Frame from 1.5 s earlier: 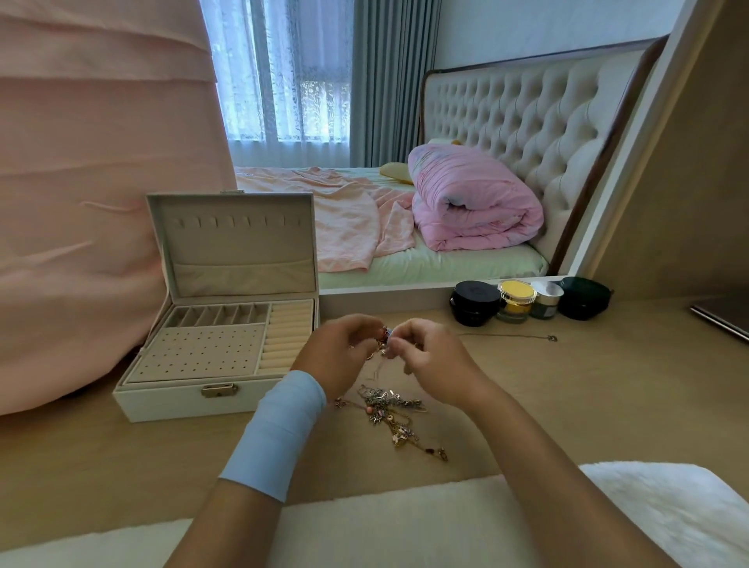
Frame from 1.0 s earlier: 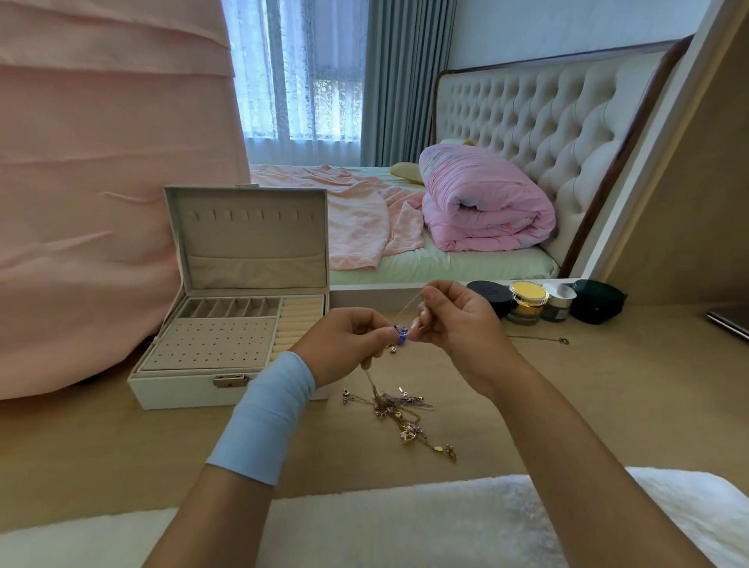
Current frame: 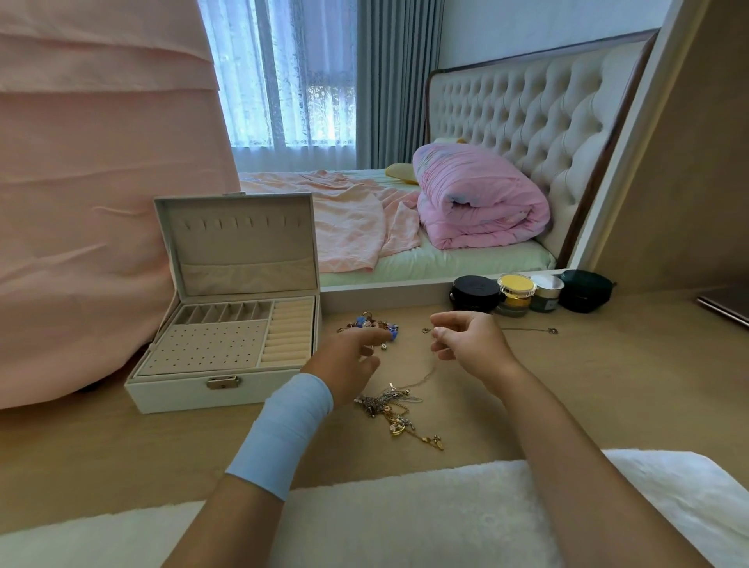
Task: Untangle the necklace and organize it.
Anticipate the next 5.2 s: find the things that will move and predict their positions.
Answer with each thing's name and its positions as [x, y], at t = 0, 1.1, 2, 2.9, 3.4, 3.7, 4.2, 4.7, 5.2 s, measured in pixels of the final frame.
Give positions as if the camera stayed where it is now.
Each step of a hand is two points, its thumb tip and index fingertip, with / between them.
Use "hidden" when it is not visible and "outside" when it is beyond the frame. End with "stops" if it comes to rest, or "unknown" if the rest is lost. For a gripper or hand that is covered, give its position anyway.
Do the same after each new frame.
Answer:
gold charm chain: [410, 431] [424, 421] [423, 412] [456, 420] [421, 429] [423, 423] [419, 427] [409, 435] [411, 423]
silver pendant necklace: [415, 382] [437, 412] stops
left hand: [375, 356]/[394, 334] [400, 395]/[401, 392] [381, 395]/[362, 421] [436, 435]/[452, 401] [423, 444]/[428, 398] [411, 470]/[421, 418] [403, 475]/[417, 421] [403, 471]/[418, 415] [413, 469]/[417, 408]
right hand: [439, 330]/[433, 319] [440, 409]/[440, 410] [468, 336]/[458, 334] [474, 410]/[462, 414] [450, 427]/[409, 396] [452, 403]/[441, 368] [429, 420]/[421, 373] [429, 425]/[412, 381] [438, 428]/[402, 417]

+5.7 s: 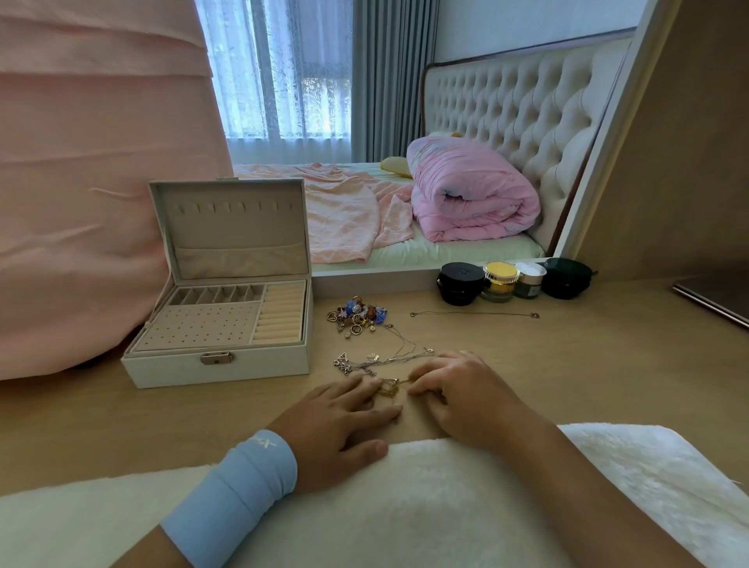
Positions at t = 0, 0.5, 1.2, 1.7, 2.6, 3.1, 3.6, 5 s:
gold charm chain: [389, 389] [373, 395] stops
thin fine chain necklace: hidden hidden hidden [362, 341] [350, 313] [360, 291] [395, 316] [399, 274]
left hand: [386, 442]/[407, 397] [341, 408]/[346, 395] [340, 353]/[344, 347] [344, 330]/[348, 327] [332, 271]/[345, 266] [312, 271]/[323, 276] [368, 325]/[392, 338] [403, 225]/[408, 239]
right hand: [423, 391]/[401, 392] [414, 394]/[395, 398] [382, 354]/[373, 353] [393, 347]/[384, 342] [365, 319]/[355, 327] [395, 295]/[404, 317] [397, 275]/[364, 248] [406, 286]/[392, 279]

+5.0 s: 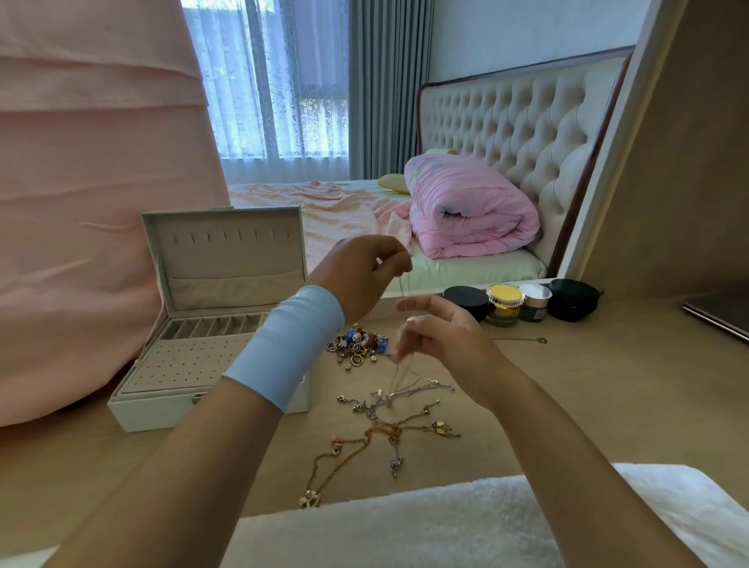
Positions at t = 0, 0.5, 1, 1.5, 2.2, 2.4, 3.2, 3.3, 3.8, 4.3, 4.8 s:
gold charm chain: [377, 431] [377, 431] [377, 431] [377, 431] [377, 431] [377, 431] [345, 446] [344, 448] [361, 437] [388, 433] [366, 431]
silver pendant necklace: [394, 439] [394, 439] [394, 439] [394, 439] [394, 439] [394, 439] [392, 444] [392, 445] [391, 448] [376, 418] [383, 380]
thin fine chain necklace: [403, 307] [460, 344] [487, 358] [504, 359] [494, 353] stops
left hand: [406, 255]/[411, 270] [393, 317]/[381, 340] [422, 343]/[400, 345] [466, 379]/[449, 348] [430, 355]/[440, 319] [397, 367]/[419, 356] [331, 486]/[311, 462] [320, 482]/[309, 469] [326, 443]/[333, 440] [384, 420]/[375, 397] [383, 398]/[390, 396]
right hand: [410, 318]/[395, 310] [515, 349]/[503, 351] [543, 349]/[533, 349] [527, 377]/[536, 345] [520, 369]/[513, 330] [468, 372]/[450, 359] [357, 443]/[344, 436] [352, 446]/[344, 438] [396, 461]/[376, 453] [374, 405]/[378, 416] [403, 307]/[395, 317]

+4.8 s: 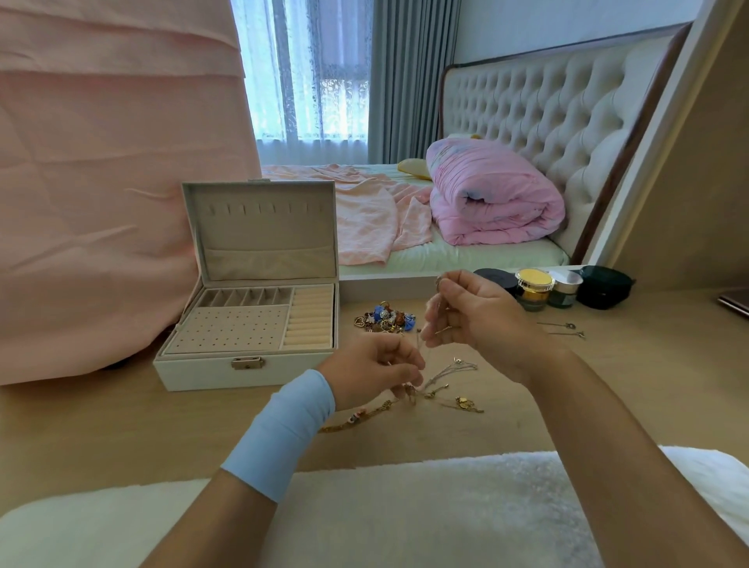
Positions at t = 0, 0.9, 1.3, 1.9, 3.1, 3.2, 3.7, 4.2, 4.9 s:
gold charm chain: [392, 404] [399, 403] [419, 393] [295, 433] [329, 394] stops
silver pendant necklace: [419, 351] [416, 450] [431, 450] stops
thin rose-gold chain necklace: hidden hidden hidden hidden [459, 388] [462, 384] [478, 336] [475, 346] [501, 396]
left hand: [414, 370]/[422, 369] [394, 429]/[396, 377] [414, 423]/[413, 367] [429, 429]/[435, 377] [444, 378]/[450, 369] [450, 376]/[451, 368] [459, 353]/[460, 364] [433, 346]/[443, 358] [467, 399]/[463, 393]
right hand: [439, 283]/[431, 292] [422, 402]/[402, 371] [429, 410]/[426, 360] [448, 411]/[420, 373] [474, 366]/[468, 365] [480, 360]/[476, 361] [511, 317]/[500, 318] [527, 318]/[520, 309] [496, 330]/[477, 333]

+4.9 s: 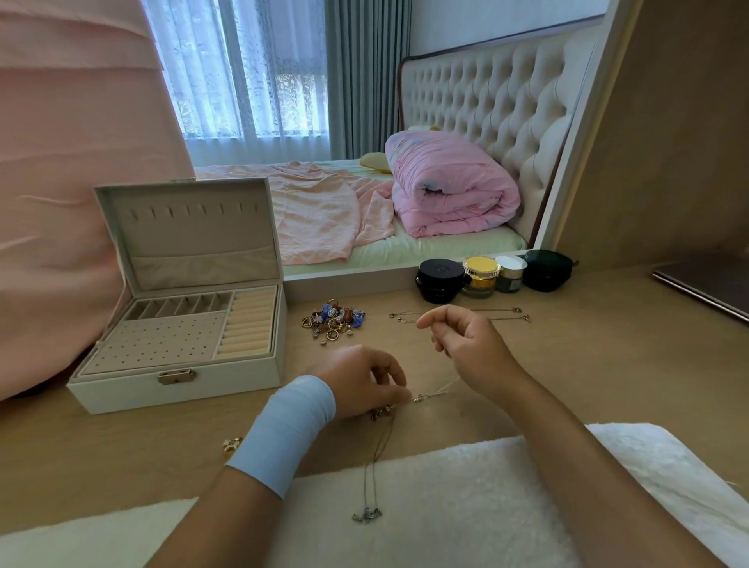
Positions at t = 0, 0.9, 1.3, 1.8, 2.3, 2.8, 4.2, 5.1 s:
thin rose-gold chain necklace: [442, 386] [460, 386] [446, 372] [406, 361] [392, 319] [386, 310] [430, 353] [455, 333]
left hand: [409, 393]/[406, 387] [369, 364]/[387, 359] [430, 354]/[436, 345] [388, 347]/[394, 354] [351, 291]/[355, 308] [336, 277]/[344, 295] [385, 342]/[389, 330] [447, 354]/[425, 320]
right hand: [436, 321]/[416, 325] [450, 335]/[432, 340] [432, 338]/[416, 321] [411, 364]/[406, 362] [416, 340]/[420, 356] [422, 342]/[410, 344] [489, 340]/[489, 332] [488, 343]/[511, 314]

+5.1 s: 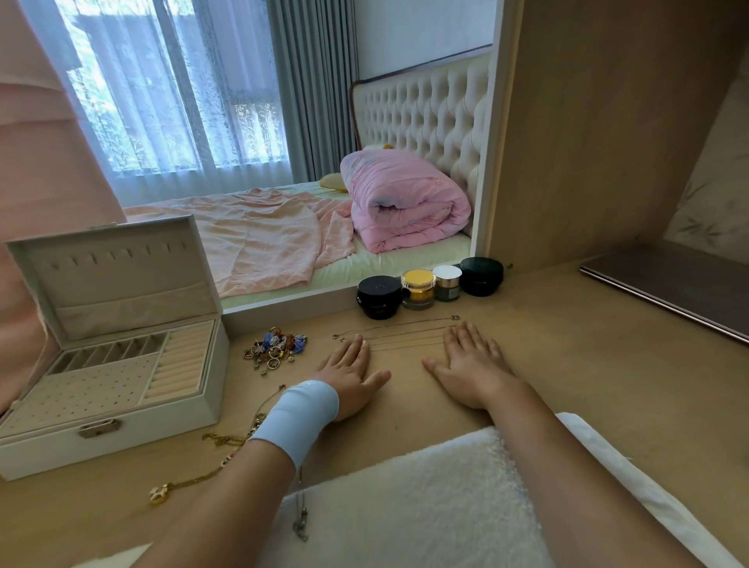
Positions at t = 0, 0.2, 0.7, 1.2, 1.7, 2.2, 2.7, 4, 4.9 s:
gold charm chain: [225, 451] [225, 451] [225, 451] [182, 451] [175, 461] [153, 463] [114, 480] [107, 496] [139, 480]
silver pendant necklace: [301, 492] [301, 492] [301, 492] [293, 462] [305, 457] [293, 456] [291, 474] [313, 466] [268, 466]
thin rose-gold chain necklace: [404, 347] [407, 348] [424, 343] stops
left hand: [385, 369]/[366, 338] [381, 364]/[365, 332] [281, 402]/[298, 380] [272, 413]/[285, 392] [275, 412]/[281, 407] [271, 403]/[277, 404] [262, 392]/[266, 397] [247, 405]/[261, 403] [253, 442]/[263, 427]
right hand: [425, 354]/[449, 323] [429, 356]/[449, 321] [326, 393]/[314, 389] [307, 402]/[308, 402] [306, 423]/[315, 426] [290, 409]/[293, 411] [283, 405]/[284, 415] [357, 437]/[364, 451] [271, 422]/[278, 421]

